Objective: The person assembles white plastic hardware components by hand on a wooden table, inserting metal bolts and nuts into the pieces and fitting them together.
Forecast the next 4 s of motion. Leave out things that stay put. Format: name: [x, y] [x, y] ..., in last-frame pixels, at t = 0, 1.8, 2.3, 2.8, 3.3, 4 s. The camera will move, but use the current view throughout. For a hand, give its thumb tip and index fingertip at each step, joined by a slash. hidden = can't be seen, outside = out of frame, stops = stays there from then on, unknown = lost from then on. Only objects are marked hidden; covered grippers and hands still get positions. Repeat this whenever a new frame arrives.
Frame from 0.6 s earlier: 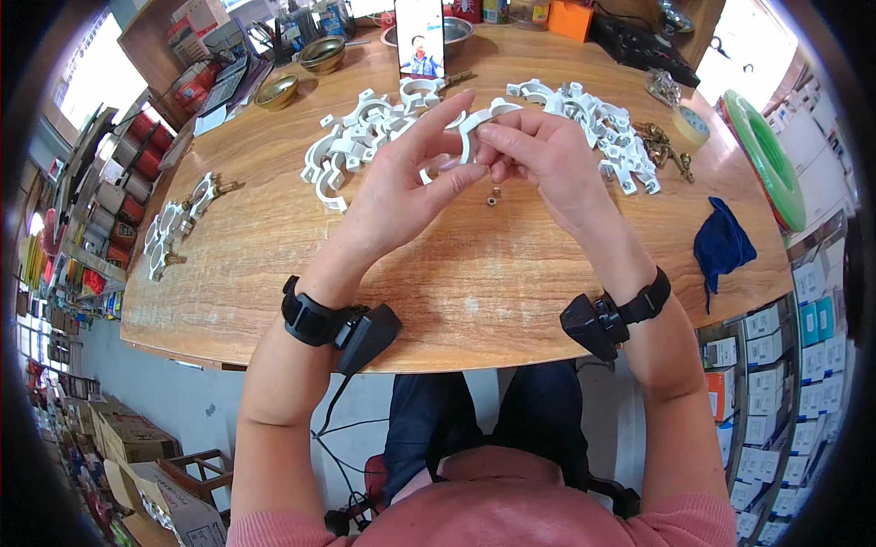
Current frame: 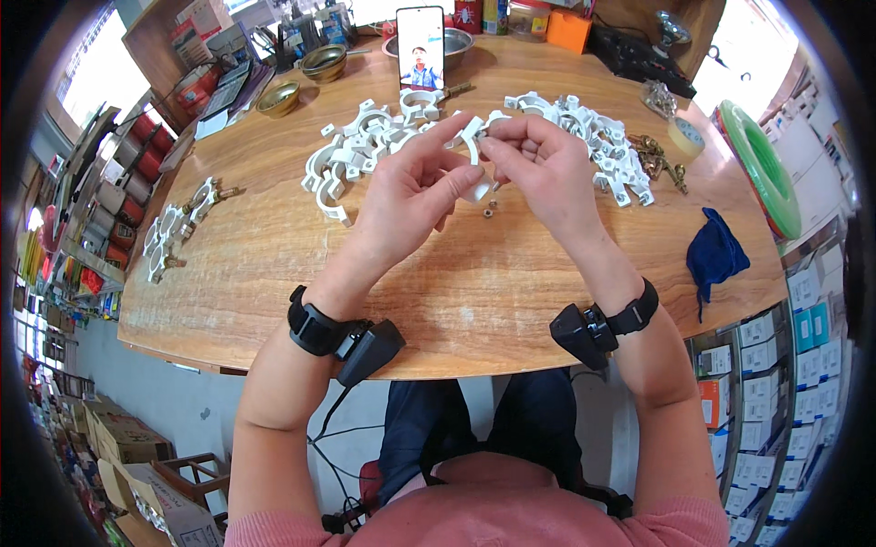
left hand: [479, 175]/[468, 120] [472, 170]/[459, 136] stops
right hand: [489, 142]/[489, 139] [503, 131]/[485, 138] [518, 129]/[498, 134] [524, 122]/[500, 123] [495, 138]/[477, 145] [523, 126]/[498, 129]

